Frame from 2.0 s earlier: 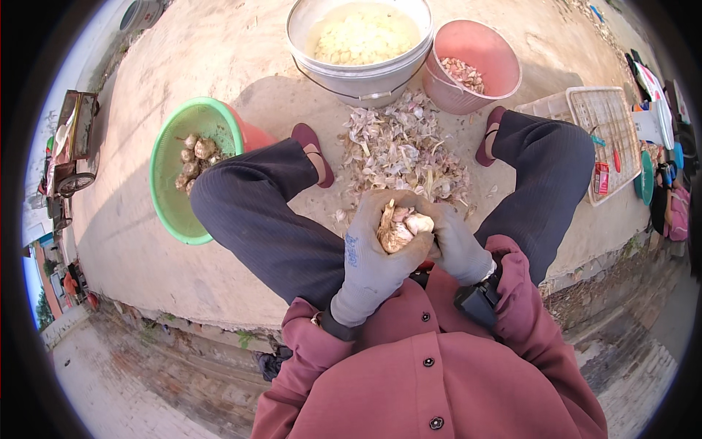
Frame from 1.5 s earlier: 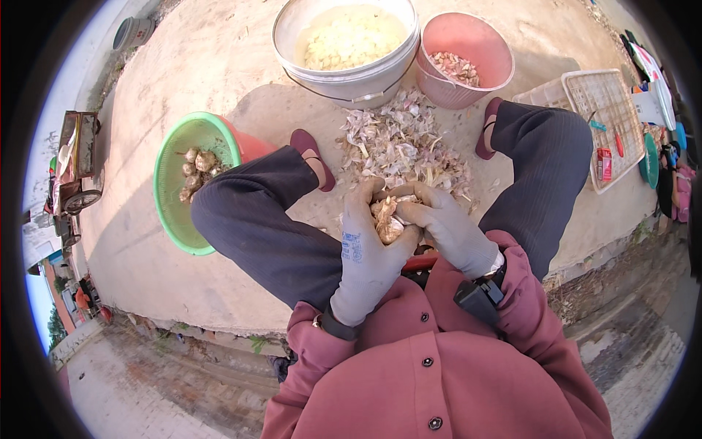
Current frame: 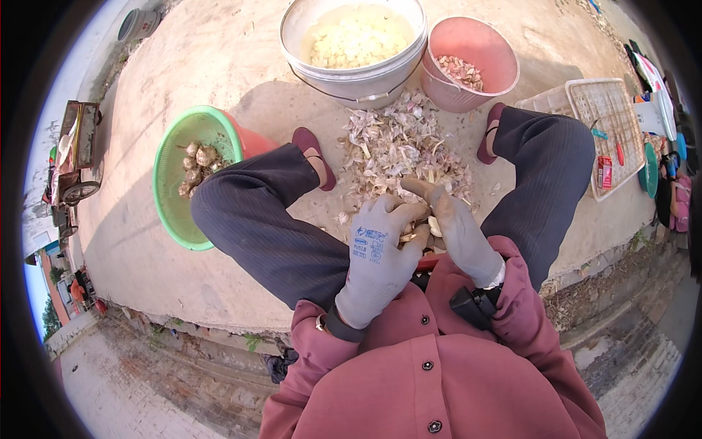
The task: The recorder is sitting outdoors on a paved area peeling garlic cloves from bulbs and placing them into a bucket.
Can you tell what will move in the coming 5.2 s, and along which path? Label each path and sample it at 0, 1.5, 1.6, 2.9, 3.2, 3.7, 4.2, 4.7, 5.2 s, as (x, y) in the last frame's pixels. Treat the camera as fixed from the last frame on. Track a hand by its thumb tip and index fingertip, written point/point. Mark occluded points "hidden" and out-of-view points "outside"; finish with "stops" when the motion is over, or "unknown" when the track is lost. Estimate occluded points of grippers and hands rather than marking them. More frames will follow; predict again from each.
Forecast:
garlic bulb: (408, 232) (380, 207) (381, 205) (411, 222) (405, 226) (398, 219) (392, 223) (370, 215) (390, 229)
left hand: (417, 230)/(419, 213) (400, 217)/(378, 183) (402, 219)/(380, 183) (428, 235)/(410, 196) (421, 235)/(403, 198) (411, 230)/(397, 197) (411, 235)/(397, 200) (393, 219)/(384, 189) (408, 221)/(407, 211)
right hand: (439, 190)/(408, 182) (388, 178)/(390, 151) (387, 202)/(391, 173) (431, 182)/(405, 175) (421, 198)/(413, 220) (420, 205)/(416, 193) (426, 215)/(408, 200) (445, 206)/(421, 195) (432, 223)/(421, 211)

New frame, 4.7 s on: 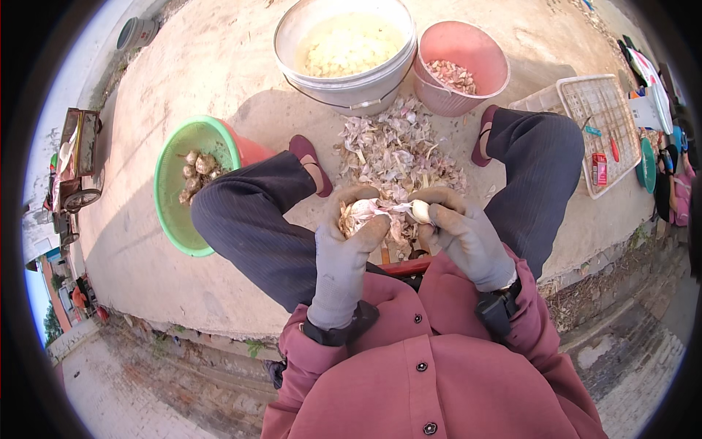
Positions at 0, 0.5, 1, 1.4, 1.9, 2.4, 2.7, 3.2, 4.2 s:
garlic bulb: (361, 218) (381, 232) (381, 227) (362, 216) (375, 209) (400, 218) (397, 219) (413, 223) (414, 237)
garlic clove: (421, 212) (413, 227) (425, 214) (471, 156) hidden hidden hidden hidden hidden
left hand: (382, 221)/(374, 193) (398, 223)/(397, 214) (392, 216)/(392, 215) (379, 209)/(373, 195) (389, 223)/(361, 163) (414, 233)/(398, 183) (407, 232)/(390, 181) (421, 243)/(403, 181) (421, 249)/(421, 203)
right hand: (433, 208)/(410, 198) (421, 225)/(411, 213) (442, 193)/(411, 193) (489, 139)/(453, 127) (393, 209)/(374, 168) (419, 215)/(415, 194) (413, 214)/(405, 193) (424, 212)/(420, 202) (416, 203)/(405, 203)

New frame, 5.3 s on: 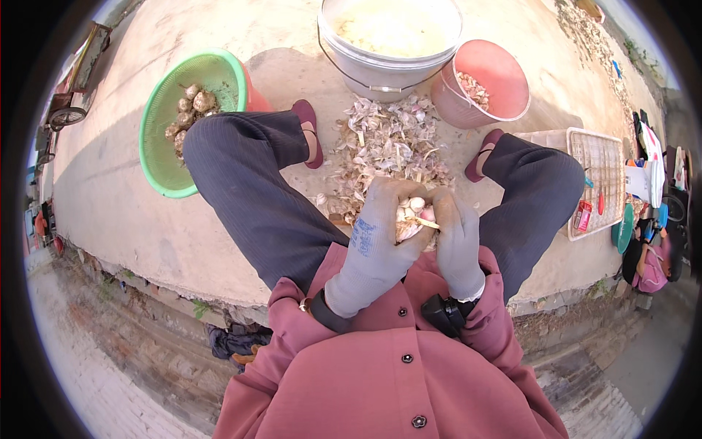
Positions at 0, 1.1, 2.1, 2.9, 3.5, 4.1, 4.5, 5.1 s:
garlic bulb: (412, 217) (399, 216) (385, 198) (382, 212) (387, 215) (393, 219) (380, 206) (398, 206)
garlic clove: hidden hidden (427, 216) (420, 209) (419, 207) (425, 205) (522, 180) hidden
left hand: (423, 230)/(417, 191) (407, 224)/(408, 189) (402, 214)/(397, 176) (399, 224)/(393, 193) (401, 214)/(401, 200) (411, 213)/(410, 206) (402, 218)/(386, 189) (399, 223)/(399, 178)
right hand: (436, 198)/(424, 205) (425, 204)/(416, 200) (411, 213)/(402, 205) (424, 208)/(411, 199) (425, 218)/(417, 196) (433, 198)/(413, 186) (550, 183)/(525, 149) (420, 192)/(420, 168)

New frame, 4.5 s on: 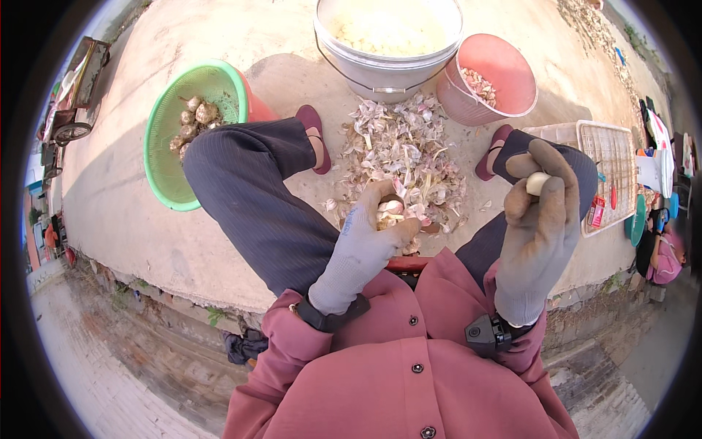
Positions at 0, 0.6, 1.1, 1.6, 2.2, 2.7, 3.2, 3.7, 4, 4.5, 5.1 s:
garlic bulb: (389, 213) (408, 213) (417, 222) (415, 218) (403, 219) (390, 217) (389, 230) (396, 232) (356, 212) (398, 209) (426, 221)
garlic clove: hidden hidden hidden (435, 213) (425, 208) (428, 212) (433, 215) (433, 221) (456, 207) hidden hidden
left hand: (412, 225)/(395, 195) (409, 231)/(408, 184) (417, 231)/(419, 172) (428, 227)/(424, 178) (415, 222)/(413, 184) (411, 218)/(406, 205) (412, 227)/(413, 223) (419, 226)/(416, 224) (383, 200)/(390, 203) (409, 221)/(403, 184) (431, 242)/(432, 188)
right hand: (567, 187)/(540, 150) (431, 198)/(429, 173) (426, 207)/(422, 192) (443, 186)/(425, 185) (435, 204)/(422, 194) (441, 204)/(424, 198) (444, 208)/(433, 194) (432, 223)/(424, 202) (466, 204)/(447, 191) (553, 17)/(553, 0) (434, 218)/(435, 208)

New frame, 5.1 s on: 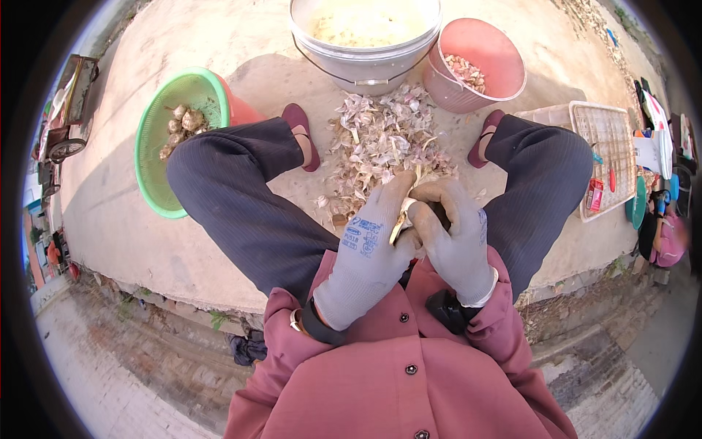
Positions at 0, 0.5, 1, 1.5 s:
garlic bulb: (406, 214) (403, 210) (405, 221) (390, 217)
left hand: (413, 235)/(410, 180) (406, 227)/(400, 175) (407, 238)/(398, 177) (402, 230)/(392, 180)
right hand: (413, 211)/(415, 200) (411, 209)/(405, 199) (418, 203)/(402, 199) (433, 194)/(404, 201)

